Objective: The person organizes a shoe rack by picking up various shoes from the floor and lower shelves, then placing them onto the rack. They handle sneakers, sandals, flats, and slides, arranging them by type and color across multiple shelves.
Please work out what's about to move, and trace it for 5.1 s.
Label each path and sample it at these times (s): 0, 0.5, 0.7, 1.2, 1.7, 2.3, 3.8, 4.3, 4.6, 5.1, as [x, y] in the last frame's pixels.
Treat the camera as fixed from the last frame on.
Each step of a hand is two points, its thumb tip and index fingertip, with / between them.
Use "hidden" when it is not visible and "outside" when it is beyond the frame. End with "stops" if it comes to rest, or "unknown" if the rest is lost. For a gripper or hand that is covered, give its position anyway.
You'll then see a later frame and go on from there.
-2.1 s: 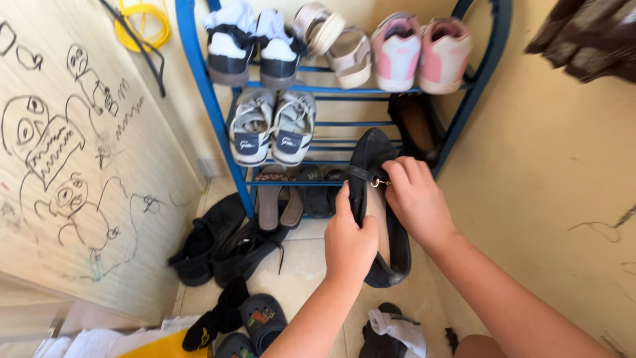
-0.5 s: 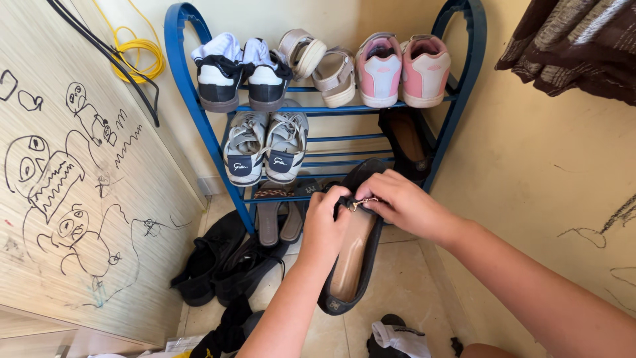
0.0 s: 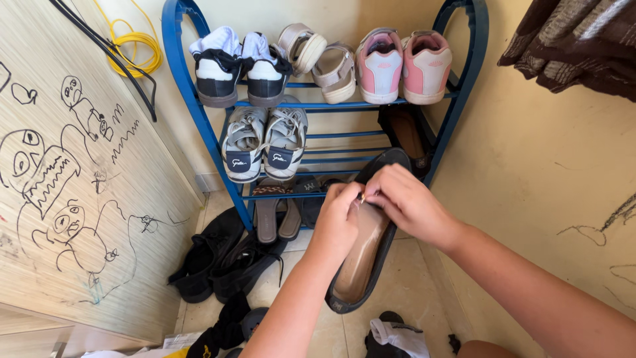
black loafer with gold buckle: [368, 231] [386, 221] [385, 222] [357, 205] [379, 193] [356, 200] [348, 210] [357, 211] [357, 208] [334, 199]
left hand: [352, 204]/[361, 186] [349, 184]/[362, 176] [324, 176]/[371, 175] [322, 178]/[348, 176] [382, 221]/[375, 168] [304, 175]/[351, 170] [315, 195]/[337, 194] [324, 189]/[352, 194] [324, 190]/[354, 198] [292, 189]/[336, 197]
right hand: [372, 201]/[373, 194] [368, 178]/[373, 170] [368, 176]/[372, 156] [376, 174]/[362, 172] [387, 182]/[373, 184] [369, 207]/[342, 187] [346, 209]/[328, 178] [358, 179]/[343, 143] [359, 175]/[347, 145] [348, 257]/[334, 236]

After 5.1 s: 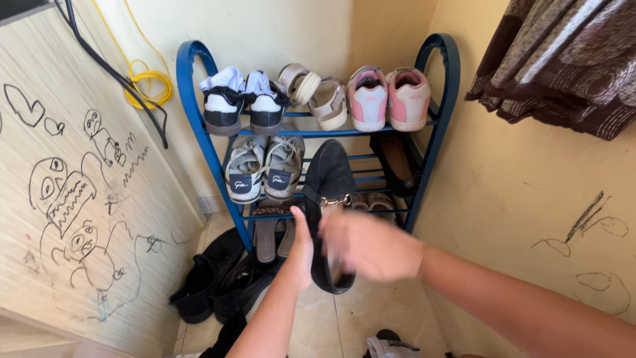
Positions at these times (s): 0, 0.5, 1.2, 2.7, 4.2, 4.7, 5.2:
black loafer with gold buckle: [330, 214] [329, 211] [345, 223] [354, 218] [340, 228] [350, 217] [345, 213]
left hand: [292, 204]/[333, 213] [299, 213]/[330, 209] [318, 224]/[339, 221] [337, 195]/[328, 181] [341, 232]/[335, 194] [348, 207]/[339, 176] [305, 174]/[336, 171]
right hand: [343, 266]/[330, 247] [345, 236]/[325, 208] [358, 187]/[350, 193] [370, 205]/[361, 198] [356, 217]/[364, 209] [353, 198]/[364, 192] [359, 193]/[355, 196]

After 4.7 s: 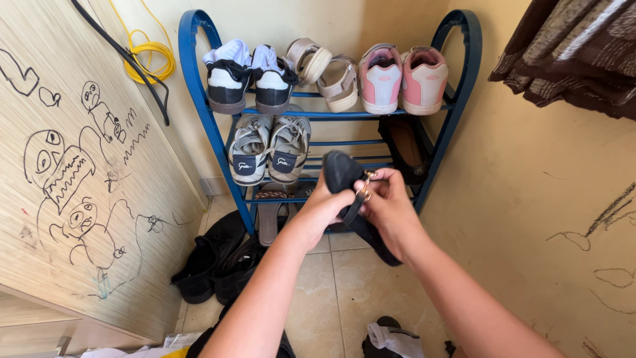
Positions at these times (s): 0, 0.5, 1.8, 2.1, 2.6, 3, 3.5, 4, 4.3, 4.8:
black loafer with gold buckle: [356, 204] [351, 200] [355, 197] [348, 201] [377, 155] [361, 144] [361, 139] [362, 146] [354, 145] [354, 145]
left hand: [355, 193]/[346, 161] [312, 158]/[343, 156] [282, 155]/[328, 155] [275, 154]/[323, 149] [368, 176]/[364, 170] [348, 168]/[352, 162] [353, 158]/[362, 157] [350, 155]/[357, 156] [349, 164]/[362, 162] [330, 189]/[334, 180]
right hand: [360, 184]/[372, 178] [367, 180]/[363, 183] [372, 224]/[351, 201] [380, 257]/[391, 253] [378, 185]/[377, 181] [351, 169]/[352, 160] [356, 164]/[355, 156] [356, 172]/[356, 150] [354, 194]/[346, 172] [313, 243]/[321, 220]

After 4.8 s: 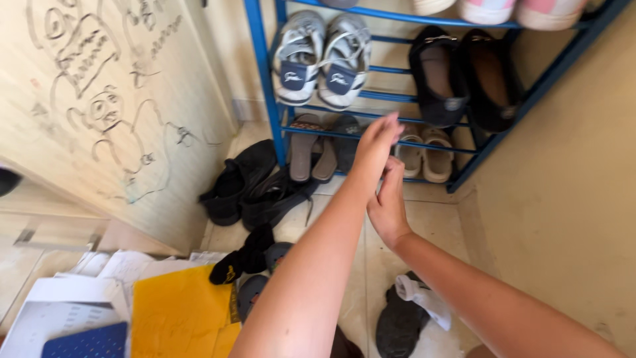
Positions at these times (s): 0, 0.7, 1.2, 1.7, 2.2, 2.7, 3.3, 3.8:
navy clog with charms: [278, 258] [307, 282] [358, 172] [396, 150] [395, 159] [372, 173] [414, 186] [511, 89]
navy clog with charms: [250, 296] [250, 296] [250, 296] [250, 296] [250, 296] [231, 283] [362, 161] [458, 66]
left hand: [392, 126]/[395, 119] [305, 224]/[304, 218] [388, 185]/[338, 147] [387, 167]/[366, 136] [389, 163]/[373, 134] [375, 171]/[364, 144] [393, 206]/[376, 184] [440, 115]/[430, 99]
right hand: [362, 185]/[378, 160] [311, 265]/[301, 242] [385, 169]/[381, 141] [410, 168]/[418, 159] [423, 194]/[407, 183] [294, 252]/[283, 252] [386, 208]/[370, 197] [472, 118]/[456, 111]

